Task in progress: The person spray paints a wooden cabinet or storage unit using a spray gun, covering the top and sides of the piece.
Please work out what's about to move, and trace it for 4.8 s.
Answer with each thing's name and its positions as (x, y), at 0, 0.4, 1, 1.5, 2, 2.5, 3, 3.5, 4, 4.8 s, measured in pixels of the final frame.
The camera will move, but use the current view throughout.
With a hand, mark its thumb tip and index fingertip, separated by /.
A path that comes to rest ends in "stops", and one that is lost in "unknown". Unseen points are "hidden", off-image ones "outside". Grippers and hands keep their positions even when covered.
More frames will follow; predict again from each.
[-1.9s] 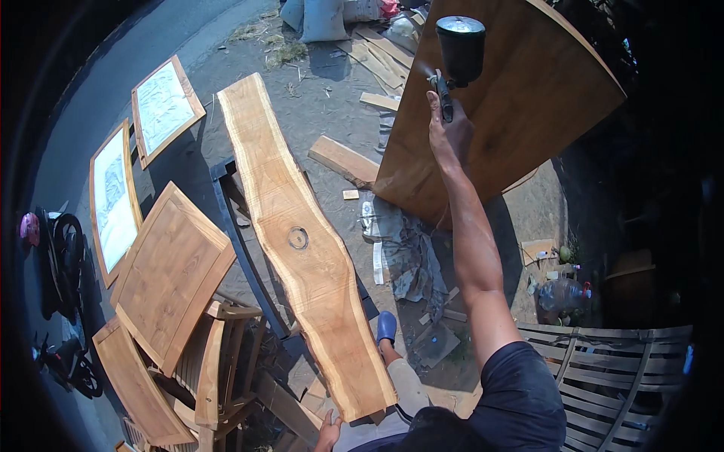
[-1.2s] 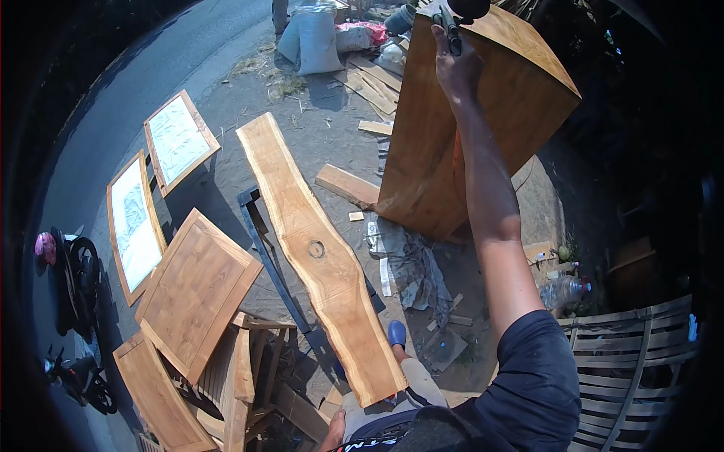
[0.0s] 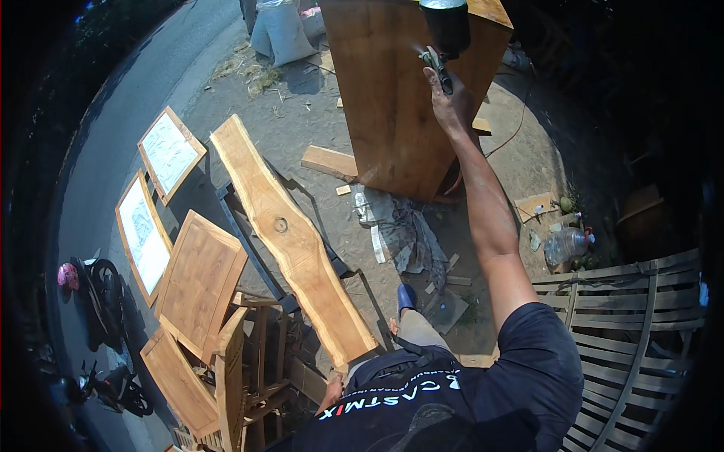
spray gun with black cup: (441, 50) (437, 119) (546, 55) (534, 101) (487, 157) (455, 199) (439, 211) (398, 202) (374, 188) (424, 55)
red air hose: (498, 147) (519, 143) (533, 186) (516, 222) (508, 163) (471, 206) (468, 227) (458, 216) (444, 204) (441, 176)
left hand: (340, 373)/(343, 378) (359, 364)/(358, 372) (358, 351)/(356, 359) (358, 359)/(355, 367) (396, 349)/(386, 357) (414, 362)/(393, 356) (403, 359)/(385, 353) (399, 356)/(381, 351) (391, 355)/(372, 351) (368, 373)/(366, 376)
right hand: (426, 70)/(439, 88) (431, 140)/(443, 151) (530, 58)/(529, 67) (519, 117)/(517, 128) (479, 174)/(479, 180) (448, 212)/(451, 214) (431, 220)/(434, 224) (393, 214)/(398, 214) (371, 201)/(379, 202) (408, 77)/(422, 88)

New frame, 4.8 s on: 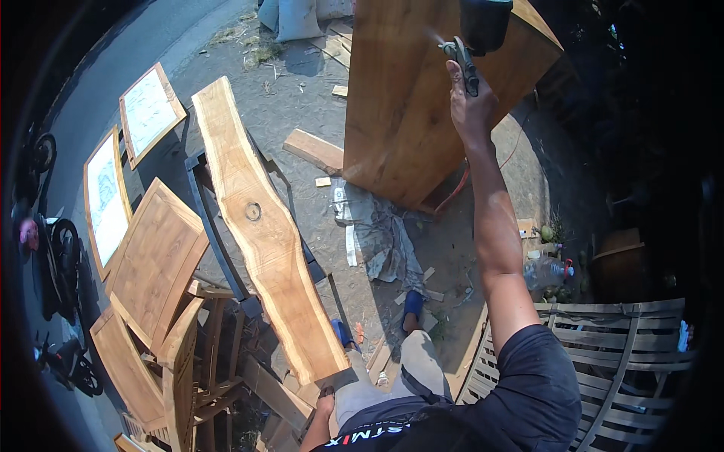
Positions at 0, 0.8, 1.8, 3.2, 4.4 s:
spray gun with black cup: (472, 47) (442, 132) outside (561, 136) (442, 213)
red air hose: (459, 186) (501, 175) (456, 158) (559, 221) (461, 232)
left hand: (330, 385)/(328, 387) (321, 396)/(318, 401) (285, 380)/(286, 383) (362, 344)/(355, 354) (439, 364)/(416, 356)
right hand: (448, 66)/(457, 83) (427, 150)/(435, 166) outside/(464, 23) (559, 150)/(542, 155) (439, 221)/(438, 225)

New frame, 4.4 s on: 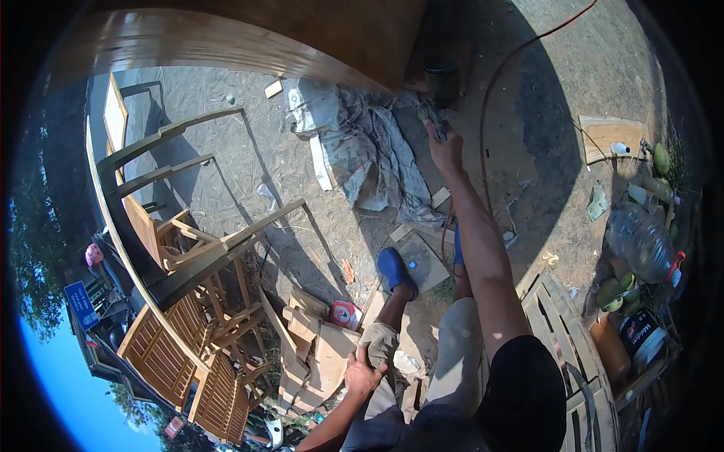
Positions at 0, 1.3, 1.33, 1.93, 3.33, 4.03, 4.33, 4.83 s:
spray gun with black cup: (437, 102) hidden hidden hidden (444, 88) outside hidden hidden
red air hose: (483, 141) hidden hidden hidden (477, 120) (523, 229) (600, 367) hidden
left hand: (387, 366)/(363, 344) (346, 356)/(337, 340) (343, 355)/(334, 340) (330, 358)/(324, 342) (400, 373)/(378, 349) (397, 360)/(379, 337) (368, 355)/(354, 338) (342, 357)/(329, 339)

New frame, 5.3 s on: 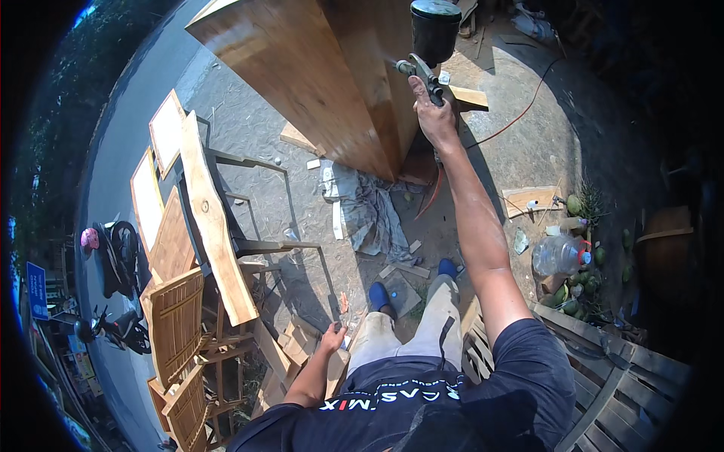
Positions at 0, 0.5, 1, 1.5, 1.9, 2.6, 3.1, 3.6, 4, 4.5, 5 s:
spray gun with black cup: (428, 60) (427, 142) (420, 176) (423, 169) (432, 131) outside outside outside outside outside (539, 43)
red air hose: (437, 190) (437, 220) (436, 195) (438, 189) (458, 146) (472, 150) (491, 76) (480, 37) (483, 12) outside (516, 53)
left hand: (347, 327)/(336, 322) (395, 348)/(376, 335) (391, 345)/(372, 331) (393, 346)/(375, 333) (391, 335)/(376, 326) (347, 321)/(336, 317) (382, 330)/(370, 328) (396, 288)/(385, 291) (384, 245)/(377, 256) (458, 217)/(449, 232) (473, 145)/(463, 159)
right hand: (408, 83)/(411, 97) (419, 154)/(421, 161) (414, 182)/(417, 186) (417, 183)/(420, 184) (426, 151)/(428, 157) (412, 14)/(414, 32) outside outside outside outside (540, 52)/(535, 57)

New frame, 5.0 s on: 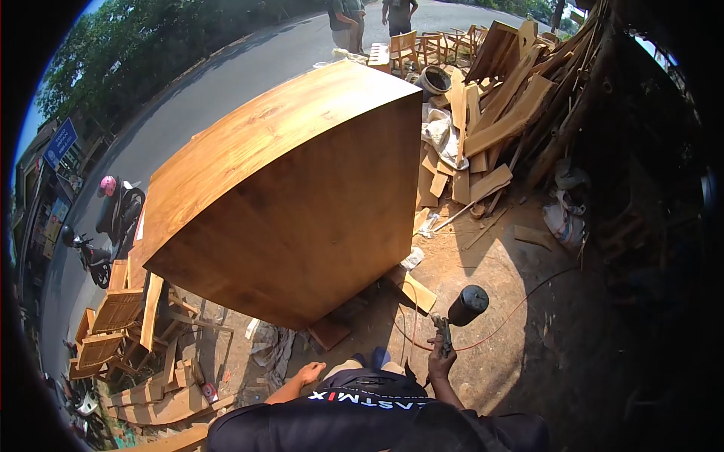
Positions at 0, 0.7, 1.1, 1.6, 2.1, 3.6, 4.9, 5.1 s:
spray gun with black cup: (456, 318) (505, 284) (511, 267) (483, 271) (448, 260) (362, 300) (387, 285) (408, 274)
red air hose: (405, 322) (430, 310) (462, 304) (433, 328) (415, 327) (399, 291) (418, 278) (432, 275)
left hand: (321, 365)/(317, 365) (392, 331)/(383, 332) (420, 360)/(405, 357) (431, 380)/(421, 381) (442, 392)/(418, 390) (406, 365)/(391, 365) (399, 365)/(385, 362) (402, 357)/(389, 352)
right hand: (438, 333)/(434, 332) (493, 307)/(490, 306) (508, 293)/(507, 285) (486, 294)/(483, 292) (447, 280)/(449, 279) (364, 311)/(367, 310) (383, 298)/(386, 299) (402, 284)/(405, 289)

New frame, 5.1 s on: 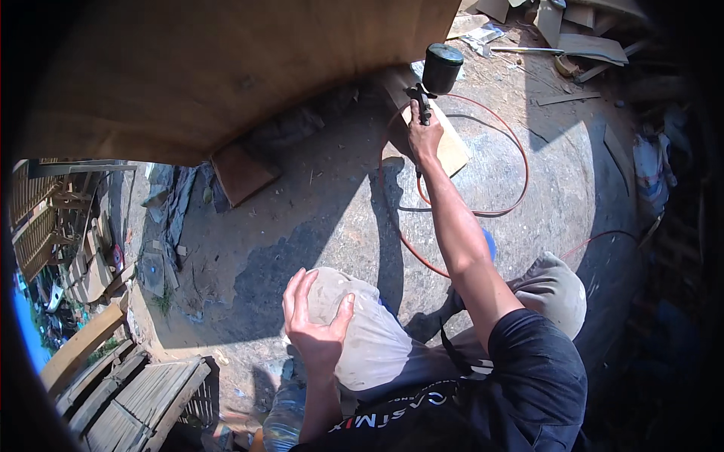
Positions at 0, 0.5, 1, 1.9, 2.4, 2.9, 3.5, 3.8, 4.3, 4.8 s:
spray gun with black cup: (433, 85) (492, 79) (501, 69) (498, 32) hidden hidden hidden hidden hidden (481, 28)
red air hose: (486, 110) (451, 94) (437, 104) (450, 107) (539, 103) (634, 123) (618, 56) (599, 61) (536, 85) (423, 126)
left hand: (348, 299)/(315, 275) (395, 254)/(369, 227) (416, 212)/(389, 197) (487, 254)/(462, 236) (476, 239)/(446, 223) (445, 216)/(412, 203) (445, 223)/(413, 212) (442, 226)/(410, 217) (456, 236)/(425, 225) (468, 258)/(440, 246)
right hand: (413, 102)/(416, 116) (475, 96)/(476, 110) (504, 100)/(505, 94) (506, 62)/(511, 63) outside unknown

